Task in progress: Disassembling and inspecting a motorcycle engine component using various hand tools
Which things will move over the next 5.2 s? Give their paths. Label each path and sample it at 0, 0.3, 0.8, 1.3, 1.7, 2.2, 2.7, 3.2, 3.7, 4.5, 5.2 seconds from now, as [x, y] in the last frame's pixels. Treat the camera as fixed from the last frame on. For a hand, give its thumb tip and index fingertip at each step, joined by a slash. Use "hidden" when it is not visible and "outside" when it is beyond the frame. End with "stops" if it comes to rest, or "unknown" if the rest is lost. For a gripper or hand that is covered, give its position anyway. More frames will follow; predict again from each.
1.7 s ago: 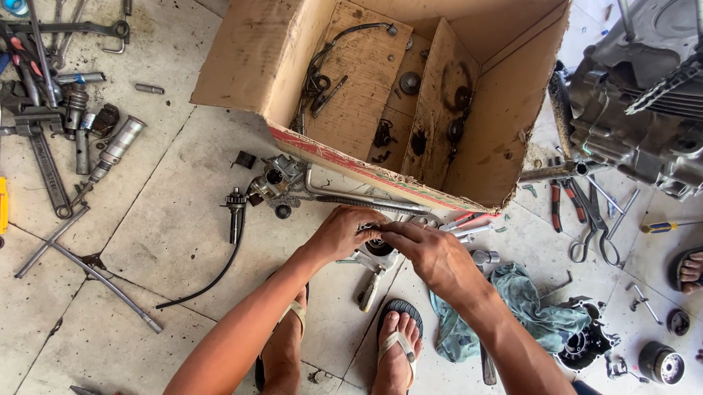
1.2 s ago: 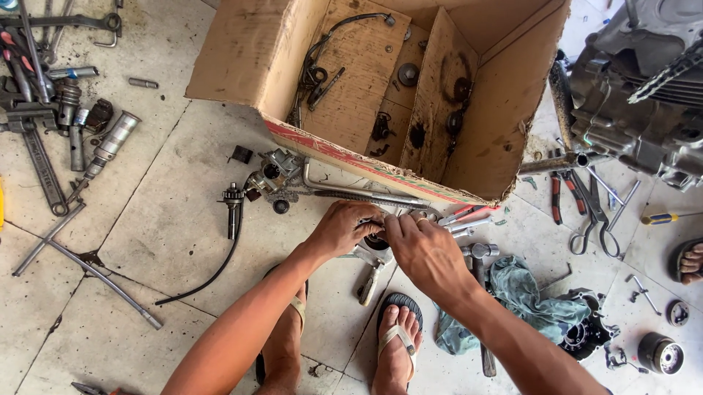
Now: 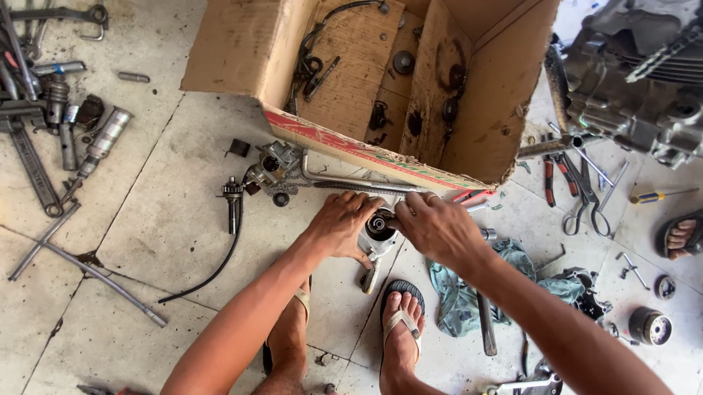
silver cylinder head: [377, 230] [378, 231] [380, 225] [383, 228] [382, 229] [380, 233] [384, 237] [387, 240] [386, 243] [389, 243] [381, 228]
small silver wrench: hidden hidden hidden [446, 220] [416, 223] hidden hidden hidden hidden hidden [431, 283]
long steel bolt: hidden hidden hidden hidden [397, 221] [396, 225] [395, 228] [398, 233] [399, 235] [400, 238] [390, 227]
left hand: [368, 267]/[381, 196] [371, 266]/[379, 200] [386, 261]/[371, 198] [372, 266]/[386, 198] [375, 268]/[387, 201] [371, 269]/[389, 203] [387, 271]/[378, 209] [388, 274]/[381, 210] [382, 276]/[388, 213] [392, 278]/[380, 218] [378, 258]/[355, 212]
right hand: [395, 217]/[411, 217] [391, 221]/[410, 221] [426, 226]/[424, 217] [418, 236]/[418, 229] [427, 227]/[419, 221] [414, 220]/[412, 216] [405, 228]/[414, 244] [415, 234]/[428, 245] [416, 235]/[421, 238] [411, 245]/[412, 265] [432, 272]/[432, 273]

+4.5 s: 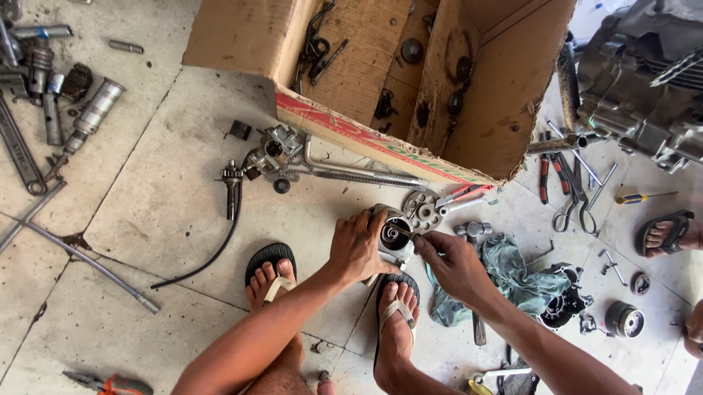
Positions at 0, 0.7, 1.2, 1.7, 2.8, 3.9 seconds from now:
silver cylinder head: [392, 236] [383, 221] [387, 223] [385, 225] [380, 223] [374, 225]
left hand: [394, 271]/[384, 212] [379, 251]/[358, 204] [367, 255]/[357, 209] [359, 232]/[360, 203] [360, 223]/[355, 194] [339, 215]/[337, 205]
right hand: [419, 240]/[417, 260] [426, 265]/[426, 265] [429, 262]/[432, 251] [447, 248]/[449, 243] [423, 248]/[426, 238] [409, 246]/[404, 241]

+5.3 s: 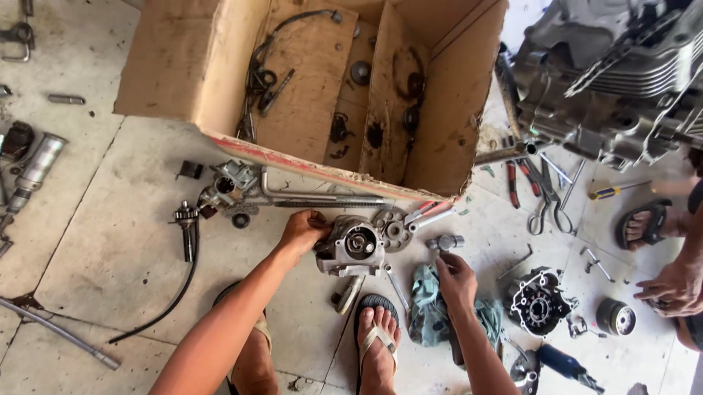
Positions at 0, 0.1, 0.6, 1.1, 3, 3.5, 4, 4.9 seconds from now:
silver cylinder head: [351, 247] [352, 248] [353, 246] [366, 243] [358, 229] [361, 230] [377, 238] [378, 237]
ball-peen hammer: [448, 263] [448, 276] [457, 258] [408, 263] hidden hidden [462, 266] [474, 265]
long steel bolt: [376, 241] [376, 241] [376, 241] [376, 241] hidden hidden [407, 240] [412, 241]
left hand: [334, 230]/[327, 223] [332, 233]/[327, 225] [325, 233]/[328, 229] [338, 234]/[339, 231] [350, 263]/[350, 218] [353, 263]/[353, 218] [372, 277]/[356, 224] [374, 277]/[360, 222]
right hand: [437, 260]/[442, 254] [444, 267]/[456, 261] [452, 268]/[459, 262] [385, 277]/[403, 272] unknown

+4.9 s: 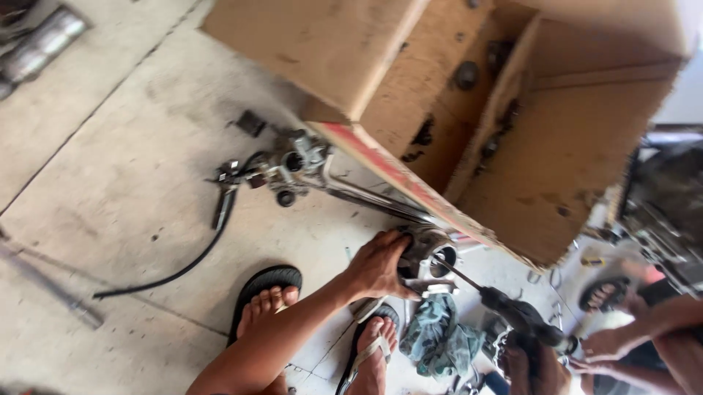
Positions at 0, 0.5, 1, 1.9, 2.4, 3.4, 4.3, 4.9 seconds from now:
silver cylinder head: [427, 261] [436, 255] [433, 261] [425, 247] [432, 251] [449, 252] stops
ball-peen hammer: [529, 327] [529, 327] [529, 327] [545, 320] [569, 331] [671, 390] outside outside
left hand: [415, 303]/[407, 237] [425, 295]/[419, 238] [420, 302]/[413, 238] [411, 292]/[401, 227] [418, 291]/[410, 226] [441, 254]/[456, 237] [440, 250]/[449, 243] [443, 250]/[450, 242]

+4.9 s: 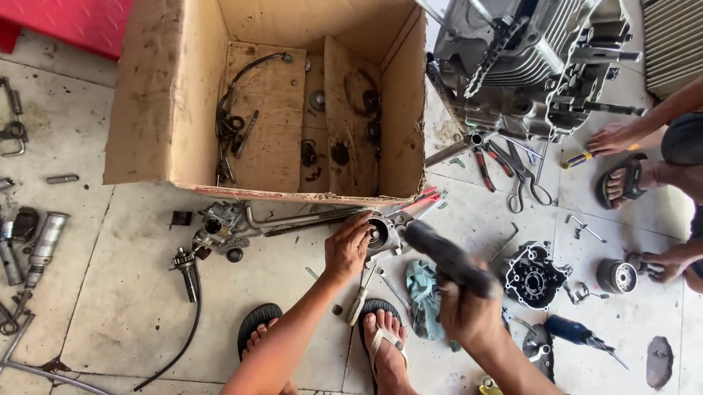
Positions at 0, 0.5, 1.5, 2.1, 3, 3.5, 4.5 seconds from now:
silver cylinder head: [376, 234] [377, 233] [382, 233] [378, 237] [381, 254] [388, 260] [390, 255]
ball-peen hammer: [453, 263] [445, 251] [444, 277] stops
small silver wrench: [393, 290] [393, 290] [386, 285] [399, 252] [405, 245] [409, 241] [447, 239]
left hand: [371, 234]/[372, 226] [369, 236]/[377, 219] [378, 237]/[383, 232] [375, 262]/[373, 213] [389, 281]/[384, 229] [385, 288]/[396, 238] [387, 287]/[394, 229]
right hand: [440, 280]/[437, 263] [435, 272]/[439, 267] [392, 296]/[396, 284] [413, 257]/[401, 258] [393, 248]/[394, 267] [393, 255]/[419, 244] [459, 249]/[457, 242]

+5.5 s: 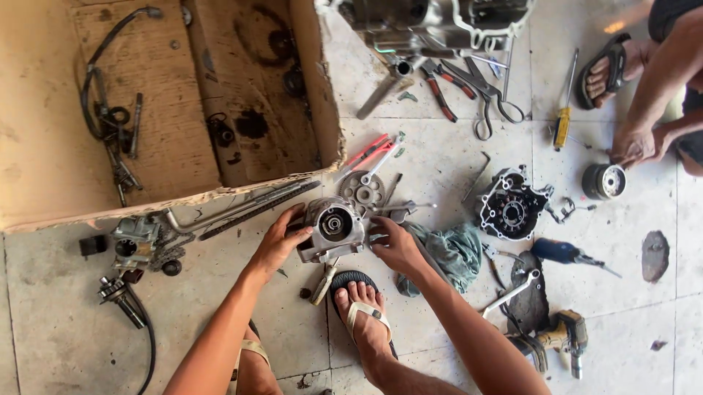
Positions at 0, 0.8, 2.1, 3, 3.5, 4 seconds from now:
silver cylinder head: [332, 229] [329, 236] [371, 290] [281, 260] [289, 250] [288, 241]
left hand: [315, 229]/[304, 205] [312, 249]/[311, 217] [306, 283]/[329, 284] [271, 229]/[279, 219] [271, 229]/[265, 211] [304, 271]/[267, 217]
right hand: [378, 248]/[372, 220] [360, 281]/[365, 225] [393, 290]/[376, 247] [311, 286]/[314, 225] [351, 241]/[351, 220] [423, 183]/[423, 172]

